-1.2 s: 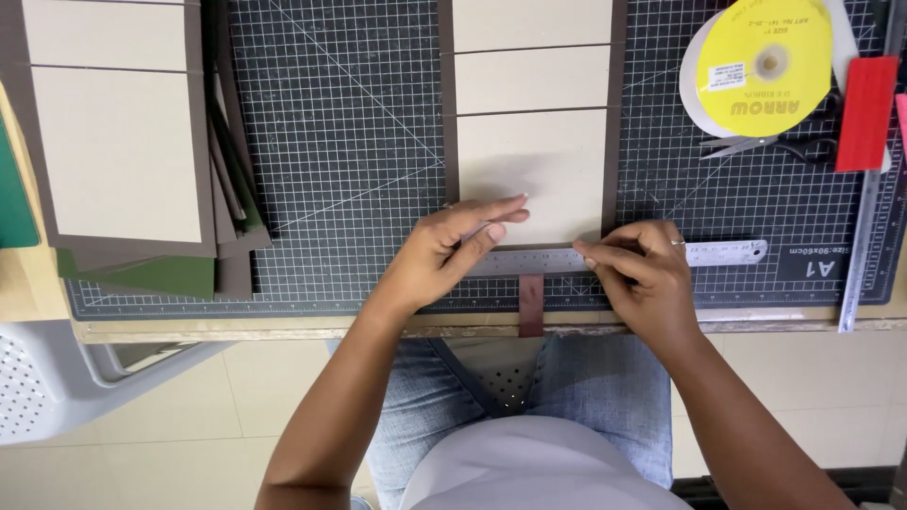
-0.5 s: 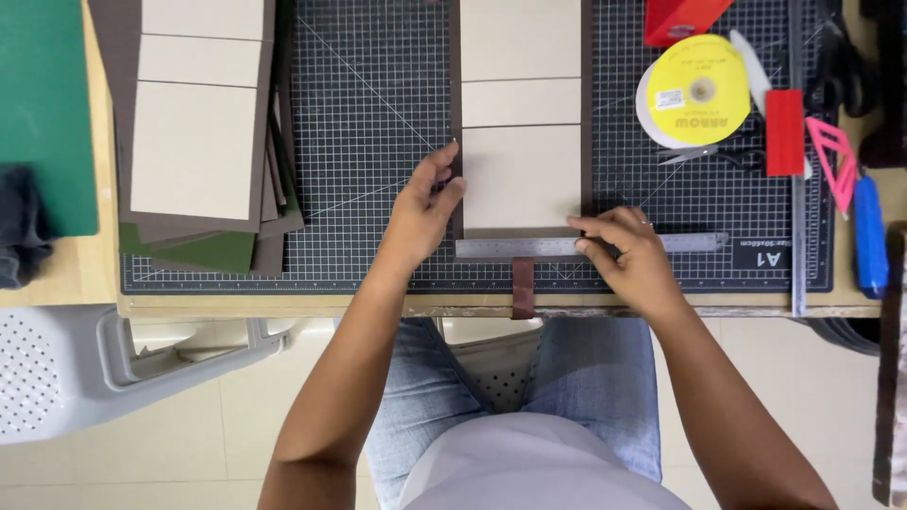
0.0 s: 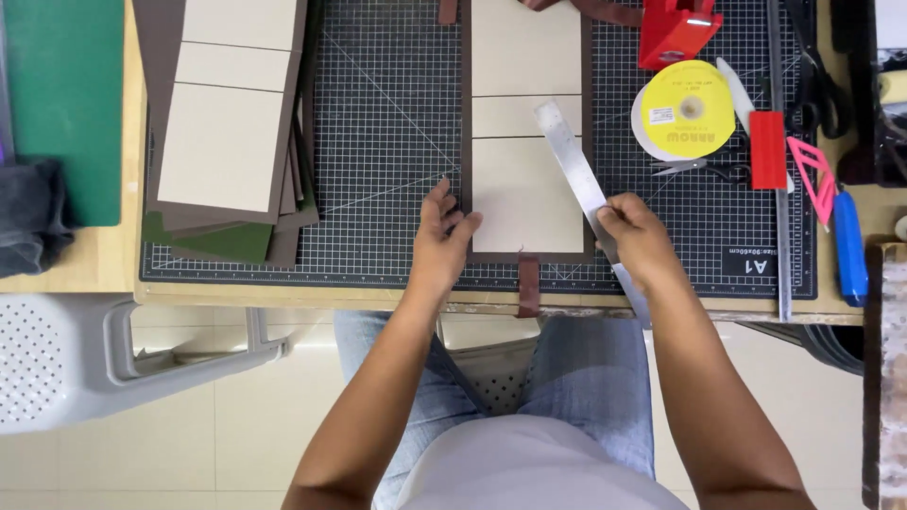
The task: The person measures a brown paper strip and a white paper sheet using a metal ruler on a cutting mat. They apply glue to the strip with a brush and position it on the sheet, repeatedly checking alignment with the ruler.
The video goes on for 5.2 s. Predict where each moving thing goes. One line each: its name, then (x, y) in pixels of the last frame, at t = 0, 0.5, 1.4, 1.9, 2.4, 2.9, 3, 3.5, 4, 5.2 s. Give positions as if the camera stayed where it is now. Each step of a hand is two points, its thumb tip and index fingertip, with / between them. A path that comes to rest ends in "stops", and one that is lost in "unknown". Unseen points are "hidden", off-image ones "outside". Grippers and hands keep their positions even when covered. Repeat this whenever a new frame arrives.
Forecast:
metal ruler: (592, 210) (617, 210) (688, 184) (682, 140) (697, 119) (701, 108) (698, 110) (699, 112) (688, 120) (674, 128)
brown cover with white panels and attached ribbon: (527, 119) (532, 114) outside outside outside outside outside outside outside outside
left hand: (475, 218)/(445, 188) (507, 195)/(511, 195) (349, 93)/(440, 30) (293, 39)/outside (303, 8)/outside (288, 0)/outside outside outside outside (252, 3)/outside
right hand: (602, 214)/(596, 214) (632, 219)/(625, 219) (665, 177)/(648, 143) (653, 132)/(632, 98) (666, 107)/(645, 73) (666, 97)/(651, 59) (668, 96)/(654, 56) (670, 103)/(658, 58) (662, 108)/(647, 70) (650, 109)/(628, 87)

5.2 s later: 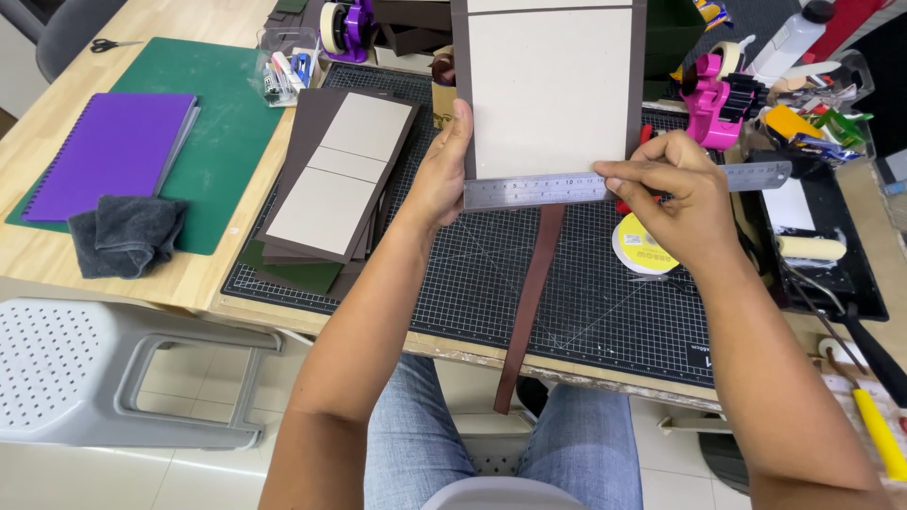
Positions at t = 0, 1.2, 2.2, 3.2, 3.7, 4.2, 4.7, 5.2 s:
metal ruler: (626, 186) (626, 186) (625, 189) (634, 187) (738, 188) (733, 191) (718, 182) (716, 183)
brown cover with white panels and attached ribbon: (550, 79) (552, 82) (550, 83) (545, 83) (535, 86) (538, 84) (526, 81) (525, 82)
left hand: (462, 96)/(506, 103) (468, 97)/(514, 107) (467, 98)/(513, 108) (459, 103)/(501, 110) (450, 101)/(489, 93) (450, 97)/(489, 94) (438, 94)/(479, 92) (437, 94)/(479, 94)
right hand: (615, 177)/(603, 163) (615, 178)/(604, 164) (616, 180)/(604, 166) (623, 182)/(616, 161) (720, 178)/(718, 156) (714, 181)/(712, 161) (701, 175)/(696, 155) (696, 176)/(691, 156)

